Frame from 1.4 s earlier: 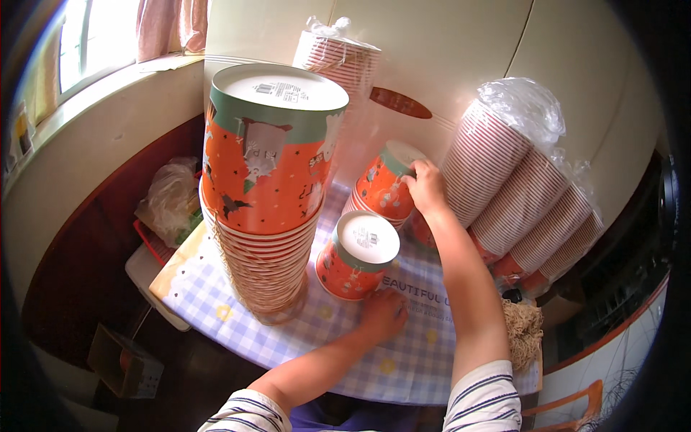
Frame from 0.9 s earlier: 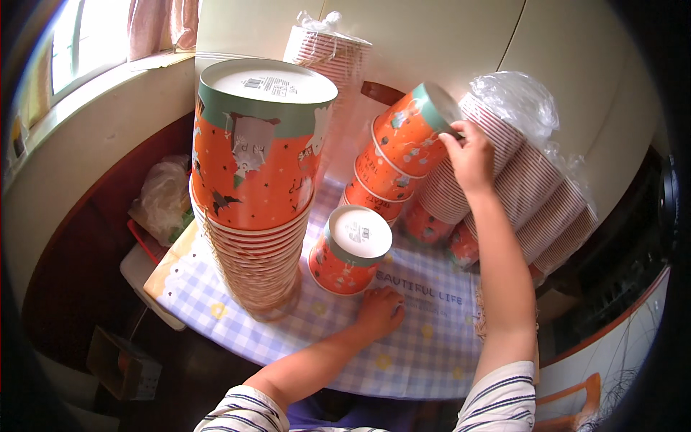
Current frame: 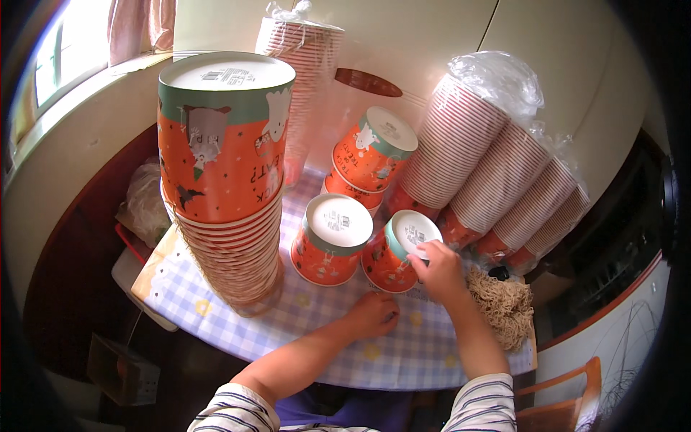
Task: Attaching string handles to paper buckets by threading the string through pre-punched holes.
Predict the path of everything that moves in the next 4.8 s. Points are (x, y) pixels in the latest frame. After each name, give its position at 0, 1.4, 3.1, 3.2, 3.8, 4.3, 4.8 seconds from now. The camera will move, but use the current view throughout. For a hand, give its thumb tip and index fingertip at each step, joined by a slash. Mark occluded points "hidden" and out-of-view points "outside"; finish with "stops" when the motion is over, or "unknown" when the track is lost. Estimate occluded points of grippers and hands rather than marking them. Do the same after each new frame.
orange paper bucket: (374, 149) (466, 270) (454, 278) stops
orange paper bucket: (351, 191) (351, 191) (377, 128) (379, 126) (428, 109) (449, 206) (403, 242)
orange paper bucket: hidden hidden (360, 170) (360, 171) (383, 172) stops
left hand: (393, 316)/(393, 313) (394, 316)/(392, 313) (398, 316)/(395, 314) (398, 316)/(396, 314) (399, 304)/(398, 293) (398, 306)/(400, 294) (408, 319)/(410, 299)
right hand: (413, 255)/(421, 246) (478, 274)/(485, 270) (403, 124)/(411, 118) (409, 124)/(417, 118) (459, 134)/(468, 127) (510, 233)/(522, 224) (429, 259)/(441, 247)

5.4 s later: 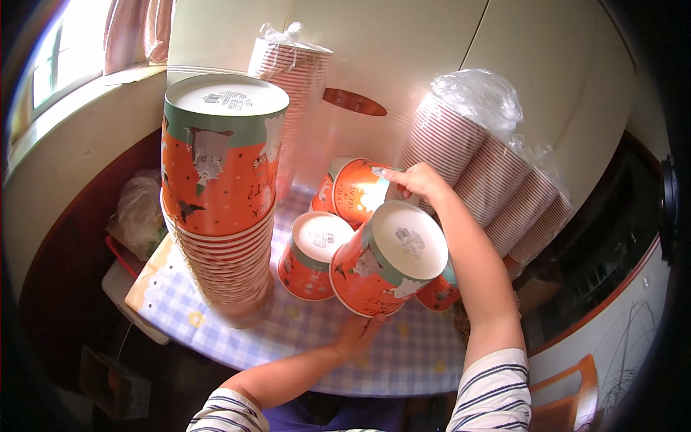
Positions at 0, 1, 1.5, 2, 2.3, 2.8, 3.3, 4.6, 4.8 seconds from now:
orange paper bucket: (387, 259) (390, 233) (385, 230) (388, 225) (373, 219) (341, 215) stops
orange paper bucket: (367, 191) (481, 233) (457, 244) (455, 238) stops
orange paper bucket: (327, 190) (327, 190) (327, 190) (327, 190) (327, 190) (327, 192) (334, 193) (351, 146) (359, 131)
left hand: (381, 313)/(386, 316) (368, 279)/(379, 288) (370, 283)/(373, 297) (387, 305)/(385, 305) (390, 308)/(387, 309) (391, 312)/(389, 312) (391, 310)/(395, 304) (395, 312)/(393, 312) (396, 311)/(394, 310)
right hand: (386, 171)/(402, 187) (502, 237)/(511, 235) (460, 234)/(471, 215) (416, 230)/(428, 217) (407, 223)/(420, 210) (337, 171)/(340, 167) (347, 175)/(347, 169) (374, 123)/(373, 122) (383, 117)/(385, 114)

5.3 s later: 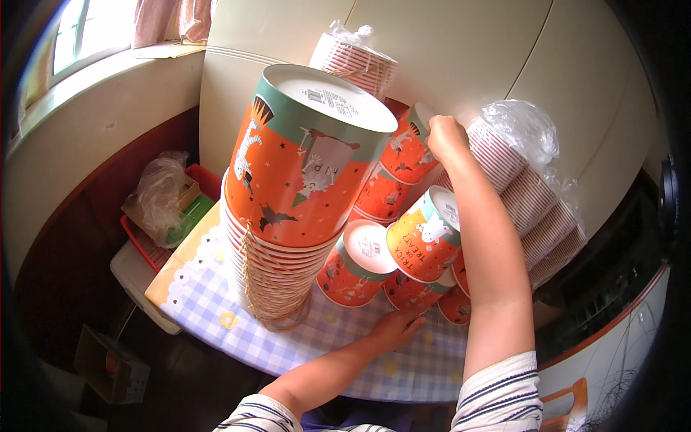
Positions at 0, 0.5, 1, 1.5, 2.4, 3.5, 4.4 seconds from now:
orange paper bucket: (411, 144) (499, 129) (498, 204) (509, 217) stops
orange paper bucket: (381, 192) (381, 192) (381, 192) (370, 196) (388, 188) (405, 161) (406, 161)
right hand: (431, 139)/(434, 132) (537, 141)/(547, 138) (524, 184)/(533, 178) (384, 171)/(387, 166) (390, 152)/(388, 161) (421, 136)/(419, 133) (422, 136)/(421, 135)

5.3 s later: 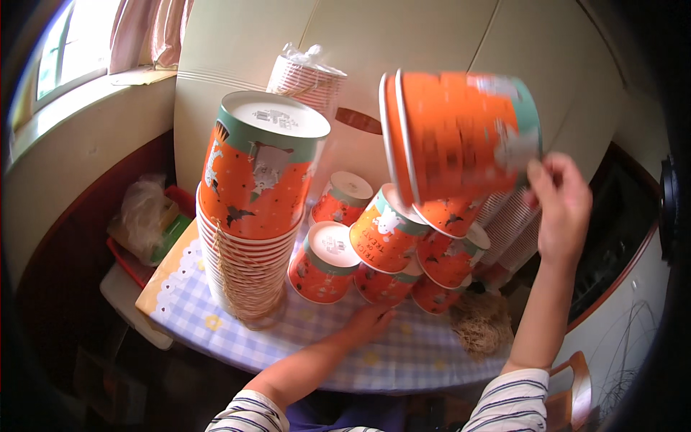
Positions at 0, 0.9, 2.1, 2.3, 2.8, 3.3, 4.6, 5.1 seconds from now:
orange paper bucket: (466, 135) (519, 323) (465, 341) (446, 337) (438, 337) stops
orange paper bucket: (393, 140) (364, 342) (359, 326) stops
left hand: (394, 314)/(393, 312) (330, 366)/(339, 352) (301, 339)/(274, 315) (344, 387)/(347, 371) (376, 393)/(382, 377) (403, 405)/(408, 393) unknown
right hand: (533, 165)/(536, 169) (522, 351)/(522, 349) (488, 349)/(485, 346) (470, 349)/(466, 349) (446, 346)/(438, 350) (446, 342)/(439, 340) unknown

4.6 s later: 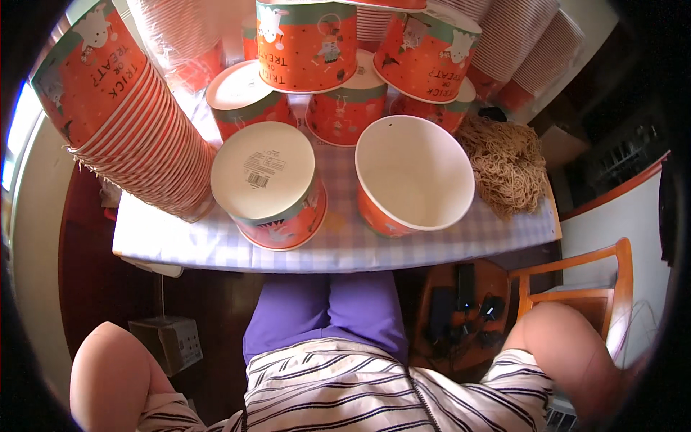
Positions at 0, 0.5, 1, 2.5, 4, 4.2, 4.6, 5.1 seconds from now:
piece of twine string: hidden hidden hidden (520, 146) (415, 283) (410, 283) (387, 298) (377, 290)

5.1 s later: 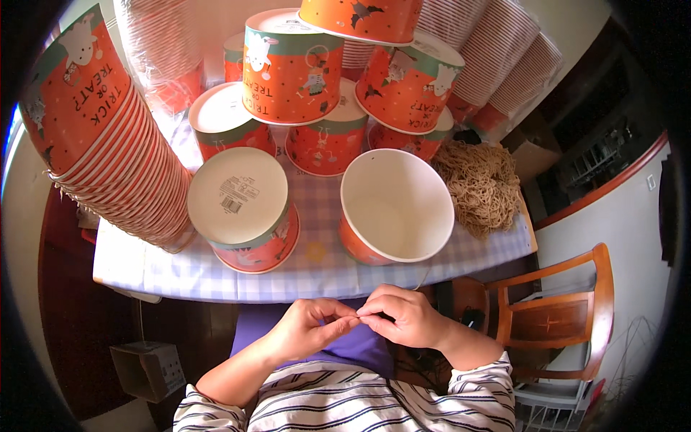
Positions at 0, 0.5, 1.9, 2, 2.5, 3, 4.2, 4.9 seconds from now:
orange paper bucket: (395, 207) (395, 207) (402, 217) (412, 223) stops
piece of twine string: (360, 315) (360, 310) (436, 190) (431, 179) (397, 208) (374, 211) (367, 209) (364, 254)
left hand: (352, 322)/(357, 320) (353, 317)/(355, 312) (357, 181)/(350, 173) (363, 208)/(356, 197) (341, 228)/(341, 215) (338, 224)/(339, 211) (343, 222)/(345, 211) (322, 256)/(329, 259)
right hand: (365, 319)/(364, 312) (367, 312)/(367, 309) (436, 187)/(438, 186) (425, 183)/(429, 180) (389, 209)/(385, 203) (370, 211)/(367, 210) (363, 211)/(362, 210) (399, 324)/(395, 317)

